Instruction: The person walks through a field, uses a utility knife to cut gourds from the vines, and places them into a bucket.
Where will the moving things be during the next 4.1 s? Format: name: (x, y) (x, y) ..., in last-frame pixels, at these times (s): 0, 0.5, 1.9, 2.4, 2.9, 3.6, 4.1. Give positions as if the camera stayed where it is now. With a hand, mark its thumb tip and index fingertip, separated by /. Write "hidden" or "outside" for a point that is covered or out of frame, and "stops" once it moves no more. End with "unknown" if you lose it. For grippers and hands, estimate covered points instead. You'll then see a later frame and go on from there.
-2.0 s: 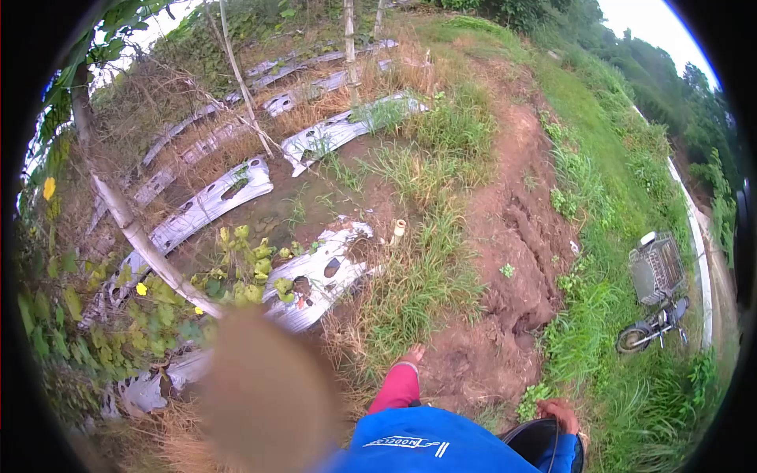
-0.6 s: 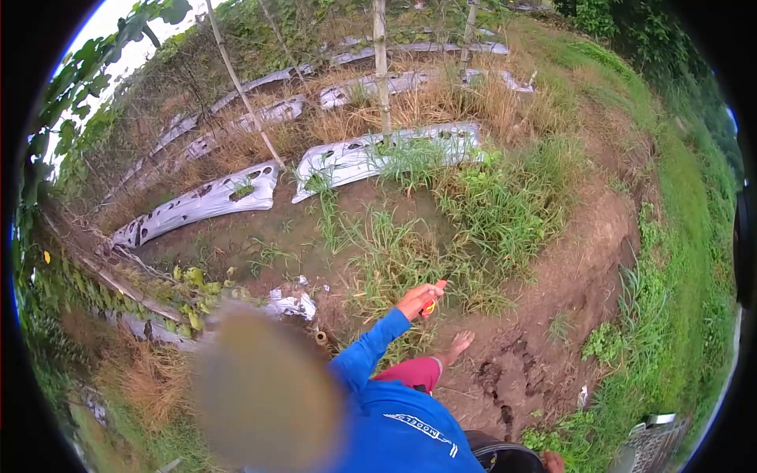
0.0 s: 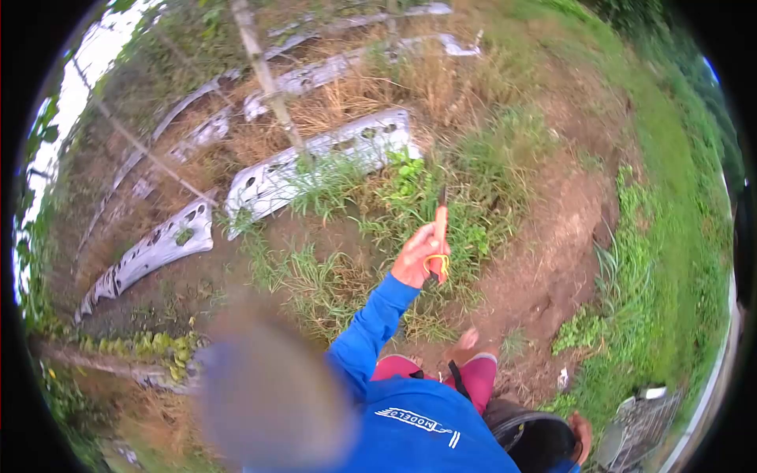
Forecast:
red utility knife: (440, 231) (461, 211) hidden (522, 57) hidden hidden (501, 6)
black bucket with rope strap: (530, 438) (622, 295) (622, 88) (609, 58) (594, 34) (567, 5) outside
left hand: (435, 244)/(443, 224) (463, 211)/(463, 218) (531, 99)/(528, 103) (525, 56)/(525, 59) (530, 33)/(529, 35) (512, 18)/(512, 20) (502, 5)/(502, 7)
right hand: (582, 420)/(574, 420) (651, 267)/(645, 272) (620, 74)/(621, 80) (607, 48)/(609, 52) (592, 28)/(594, 32) outside/(562, 3) outside

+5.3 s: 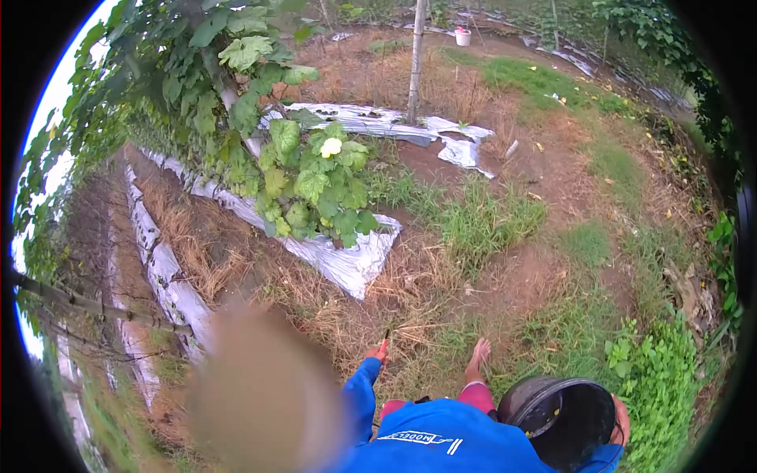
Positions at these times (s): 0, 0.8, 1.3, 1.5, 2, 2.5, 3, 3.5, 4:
red utility knife: (383, 348) (396, 224) (377, 140) (373, 144) (364, 144) (334, 144) (309, 145) (286, 115) (263, 63)
black bucket with rope strap: (558, 420) (539, 205) (494, 134) (484, 121) (444, 93) (404, 89) (357, 73) (325, 64) (306, 38)
left hand: (387, 350)/(387, 350) (401, 224)/(401, 227) (380, 140)/(380, 144) (377, 144)/(376, 147) (368, 142)/(369, 145) (357, 170)/(358, 173) (312, 144)/(312, 146) (289, 115)/(290, 116) (266, 63)/(266, 64)
right hand: (611, 394)/(606, 394) (565, 178)/(563, 182) (516, 111)/(514, 114) (496, 97)/(494, 100) (444, 74)/(445, 78) (401, 71)/(402, 74) (357, 57)/(358, 59) (306, 51)/(308, 53) outside

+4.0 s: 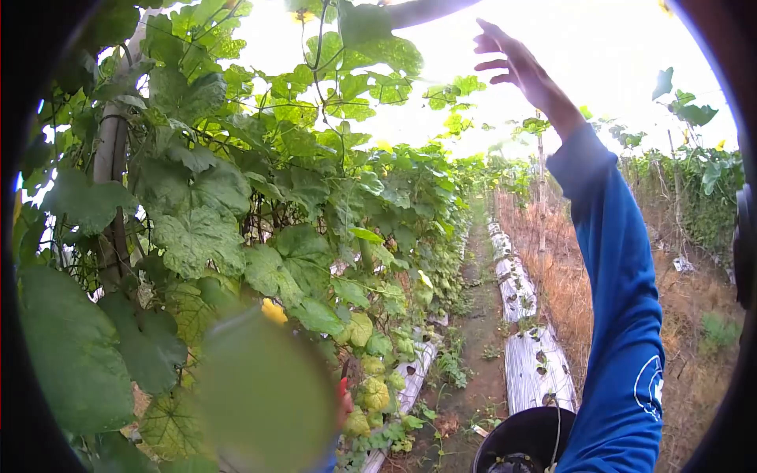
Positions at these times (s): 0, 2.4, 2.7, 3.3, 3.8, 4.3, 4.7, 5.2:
red utility knife: (343, 388) hidden hidden (287, 190) (343, 333) (371, 363) (389, 344) (406, 313)
black bucket with rope strap: (526, 443) hidden hidden (555, 411) (541, 411) (492, 343) (472, 323) (460, 291)
slender light green gourd: hidden (366, 247) (366, 247) (366, 247) (366, 247) (366, 247) (366, 247) (388, 239)

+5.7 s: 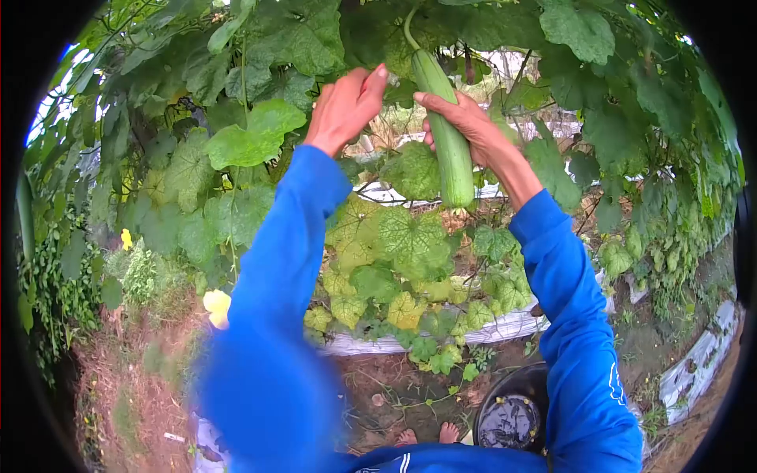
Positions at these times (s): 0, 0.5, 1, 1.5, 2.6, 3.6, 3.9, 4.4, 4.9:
red utility knife: (381, 71) (403, 47) (384, 75) (405, 160) hidden (589, 324) (623, 323) hidden hidden
black bucket with rope strap: (516, 414) (531, 407) (500, 397) hidden (559, 444) (596, 462) (630, 441) (685, 398) (710, 363)
slender light green gourd: (446, 128) (438, 128) (435, 121) (429, 104) (435, 119) hidden hidden hidden hidden
left hand: (381, 78)/(364, 102) (405, 46)/(381, 68) (388, 74)/(376, 103) (387, 182)/(360, 187) (422, 329)/(406, 335) (592, 321)/(582, 333) (627, 321)/(617, 330) (663, 309)/(655, 317) (677, 288)/(671, 298)
right hand: (417, 97)/(426, 99) (464, 79)/(411, 111) (459, 138)/(429, 156) (453, 164)/(430, 167) (597, 357)/(594, 356) (647, 442)/(640, 443) (672, 421)/(665, 423) (710, 381)/(705, 382) unknown

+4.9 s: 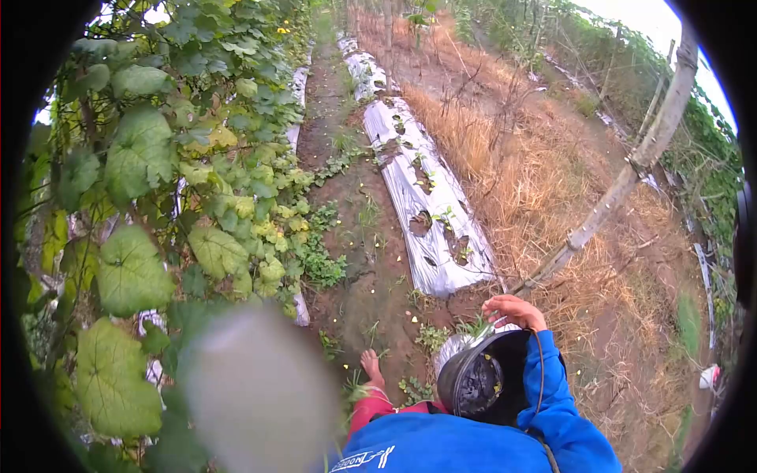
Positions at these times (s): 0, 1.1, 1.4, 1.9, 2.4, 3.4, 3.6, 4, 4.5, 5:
red utility knife: hidden hidden hidden (314, 108) (324, 98) (354, 19) (359, 8) outside hidden hidden
black bucket with rope strap: (494, 378) (419, 152) (404, 126) (385, 97) (387, 82) (369, 33) (375, 32) (391, 21) (396, 9) (393, 9)
left hand: (317, 376)/(329, 387) (308, 175)/(316, 183) (313, 154)/(320, 162) (314, 104)/(318, 111) (323, 94)/(328, 99) (349, 35)/(350, 40) (358, 7)/(359, 11) outside outside outside
right hand: (492, 303)/(485, 305) (414, 118)/(412, 125) (397, 103)/(397, 110) (388, 79)/(388, 84) (389, 67)/(389, 72) (388, 9)/(391, 9) outside outside outside outside

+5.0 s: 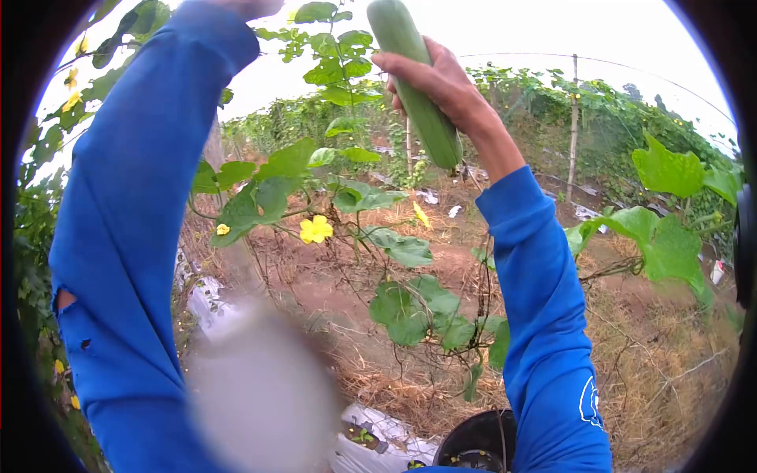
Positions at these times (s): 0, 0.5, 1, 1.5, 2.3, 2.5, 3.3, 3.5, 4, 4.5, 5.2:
black bucket with rope strap: (479, 443) outside hidden hidden hidden hidden hidden hidden hidden hidden hidden
thick green gourd: (415, 83) (373, 427) outside hidden hidden hidden hidden hidden hidden hidden hidden
left hand: outside/(271, 1) (178, 267)/(190, 258) outside outside unknown
right hand: (376, 73)/(392, 61) outside/(398, 428) outside unknown

